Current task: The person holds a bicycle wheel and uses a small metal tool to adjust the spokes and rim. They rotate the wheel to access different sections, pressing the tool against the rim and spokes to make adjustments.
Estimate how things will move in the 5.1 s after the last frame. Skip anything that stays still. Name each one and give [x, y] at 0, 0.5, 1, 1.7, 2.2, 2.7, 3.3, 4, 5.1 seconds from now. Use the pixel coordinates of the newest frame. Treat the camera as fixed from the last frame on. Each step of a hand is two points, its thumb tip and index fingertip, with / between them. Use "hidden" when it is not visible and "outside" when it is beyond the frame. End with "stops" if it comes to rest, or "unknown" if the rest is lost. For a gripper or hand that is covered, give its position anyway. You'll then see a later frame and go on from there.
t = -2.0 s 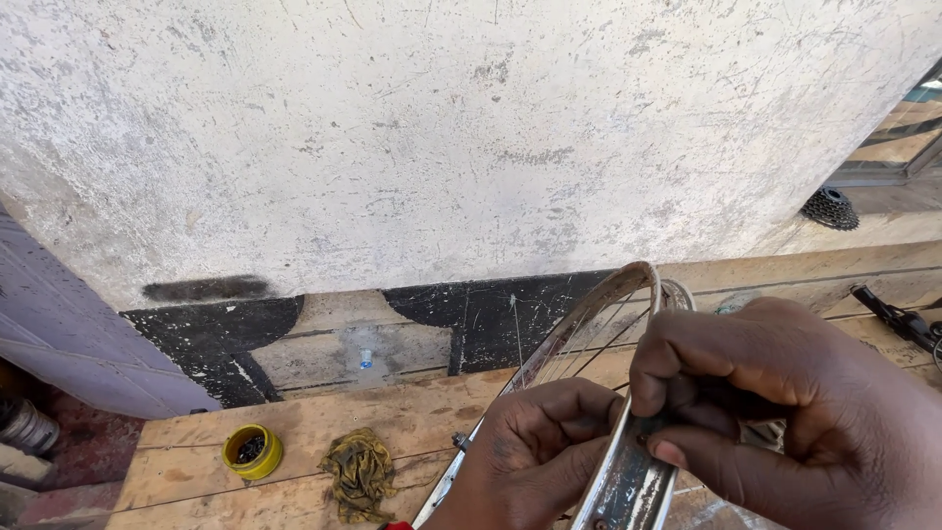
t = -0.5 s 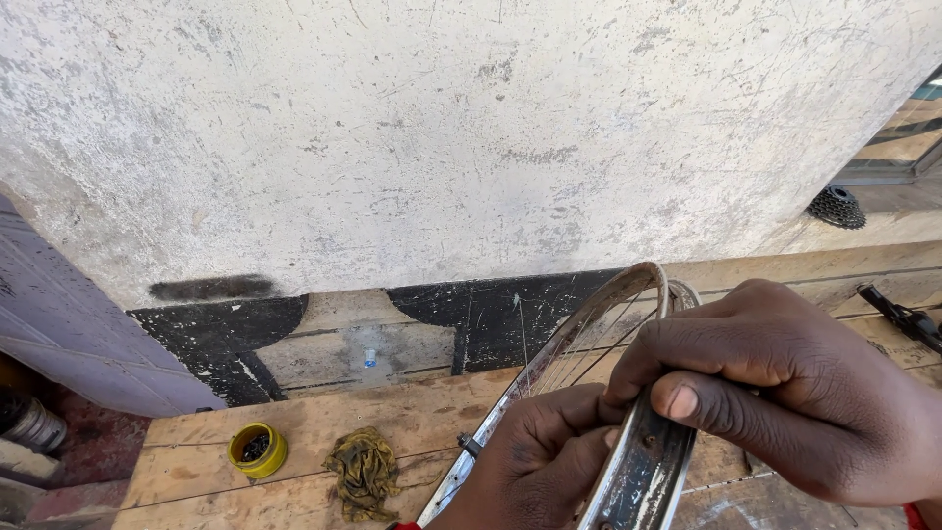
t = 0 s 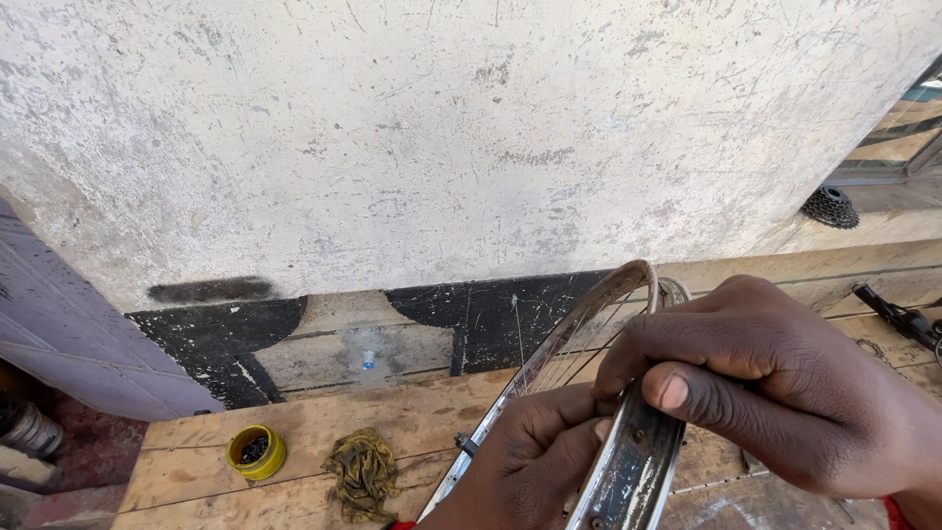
left hand: [618, 419]/[659, 430] [625, 410]/[667, 421] [627, 413]/[666, 421] [620, 428]/[621, 421] [622, 428]/[634, 425] [632, 424]/[649, 445] [628, 429]/[651, 426] [625, 434]/[643, 426] [628, 439]/[672, 427]
right hand: [653, 385]/[605, 413] [657, 371]/[607, 404] [651, 372]/[604, 400] [671, 437]/[644, 439] [667, 482]/[626, 446] [677, 440]/[687, 418] [656, 423]/[649, 436] [671, 435]/[722, 404] [676, 391]/[664, 360]

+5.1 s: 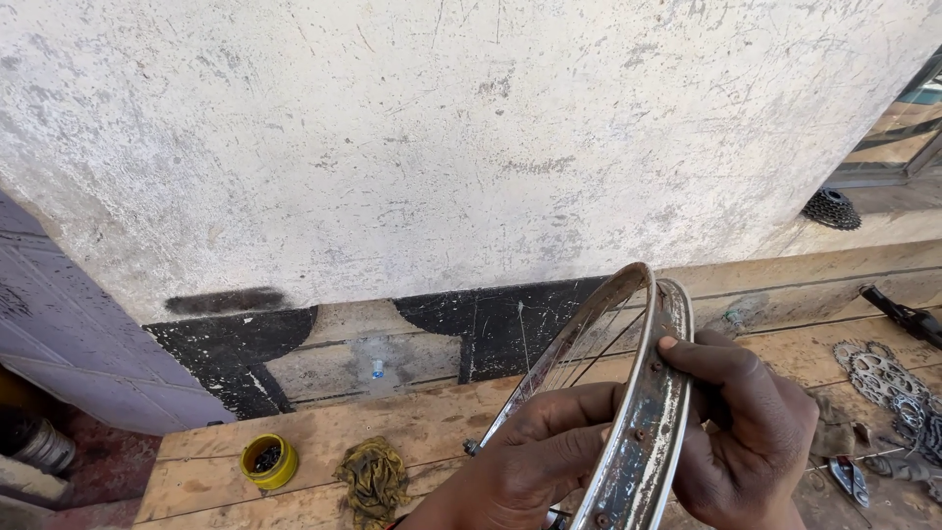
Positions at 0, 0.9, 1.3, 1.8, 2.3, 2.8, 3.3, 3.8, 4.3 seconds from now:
metal spoked bicycle wheel: [581, 405] [579, 406] [582, 404] [580, 407] [579, 407] [582, 409] [581, 409] [586, 409] [543, 420]
left hand: [634, 427]/[677, 416] [622, 422]/[666, 396] [621, 422]/[667, 395] [623, 426]/[666, 402] [620, 443]/[670, 407] [631, 439]/[678, 409] [627, 421]/[675, 410] [606, 418]/[652, 414] [470, 446]/[530, 377]
right hand: [681, 385]/[668, 355] [674, 375]/[662, 358] [674, 379]/[666, 357] [677, 379]/[666, 360] [677, 378]/[665, 362] [678, 379]/[669, 362] [675, 376]/[667, 360] [675, 378]/[666, 360] [592, 361]/[610, 323]

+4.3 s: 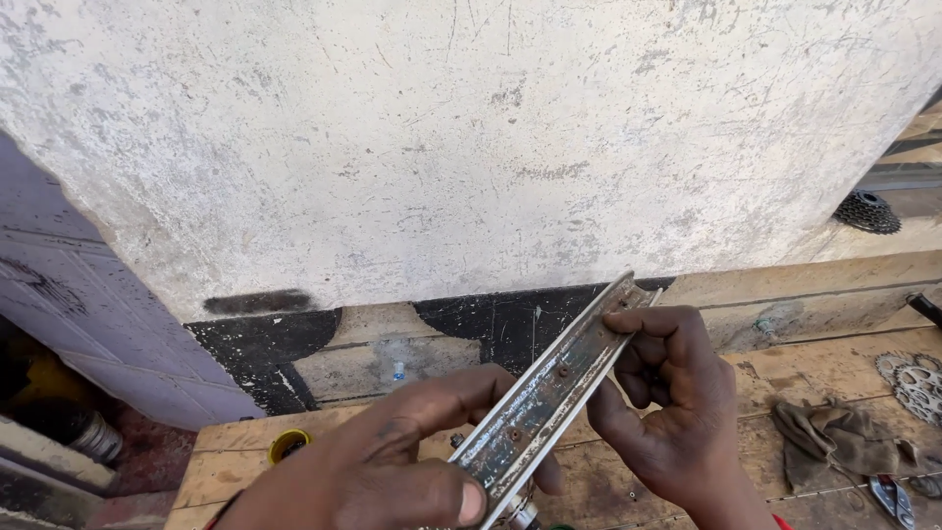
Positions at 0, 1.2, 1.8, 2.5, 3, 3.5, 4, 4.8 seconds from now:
metal spoked bicycle wheel: [545, 420] [461, 440] [485, 418] [488, 403] [465, 425] [474, 426] [473, 416] [470, 412]
left hand: [466, 437]/[529, 377] [591, 358]/[589, 344] [590, 366]/[607, 331] [610, 395]/[590, 364] unknown
right hand: [598, 365]/[615, 328] [614, 332]/[640, 314] [639, 356]/[638, 329] [635, 374]/[637, 336] [617, 420]/[611, 376] [658, 433]/[685, 342] [642, 499]/[633, 477] [622, 469]/[604, 459]

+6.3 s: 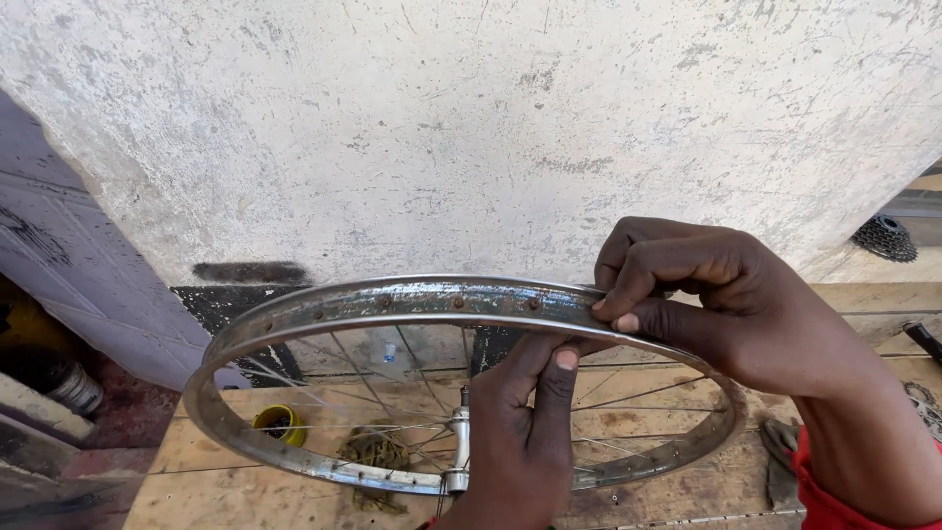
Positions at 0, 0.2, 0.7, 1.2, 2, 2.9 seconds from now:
metal spoked bicycle wheel: [462, 409] [465, 396] [471, 371] [470, 356] [461, 353] [455, 360]
left hand: [571, 345]/[614, 320] [566, 326]/[594, 297] [568, 293]/[580, 267] [578, 285]/[595, 259] [572, 286]/[590, 261] [572, 293]/[586, 267]
right hand: [610, 317]/[603, 337] [618, 292]/[588, 297] [617, 254]/[609, 256] [632, 236]/[628, 232] [648, 233]/[650, 235] [643, 236]/[648, 239]

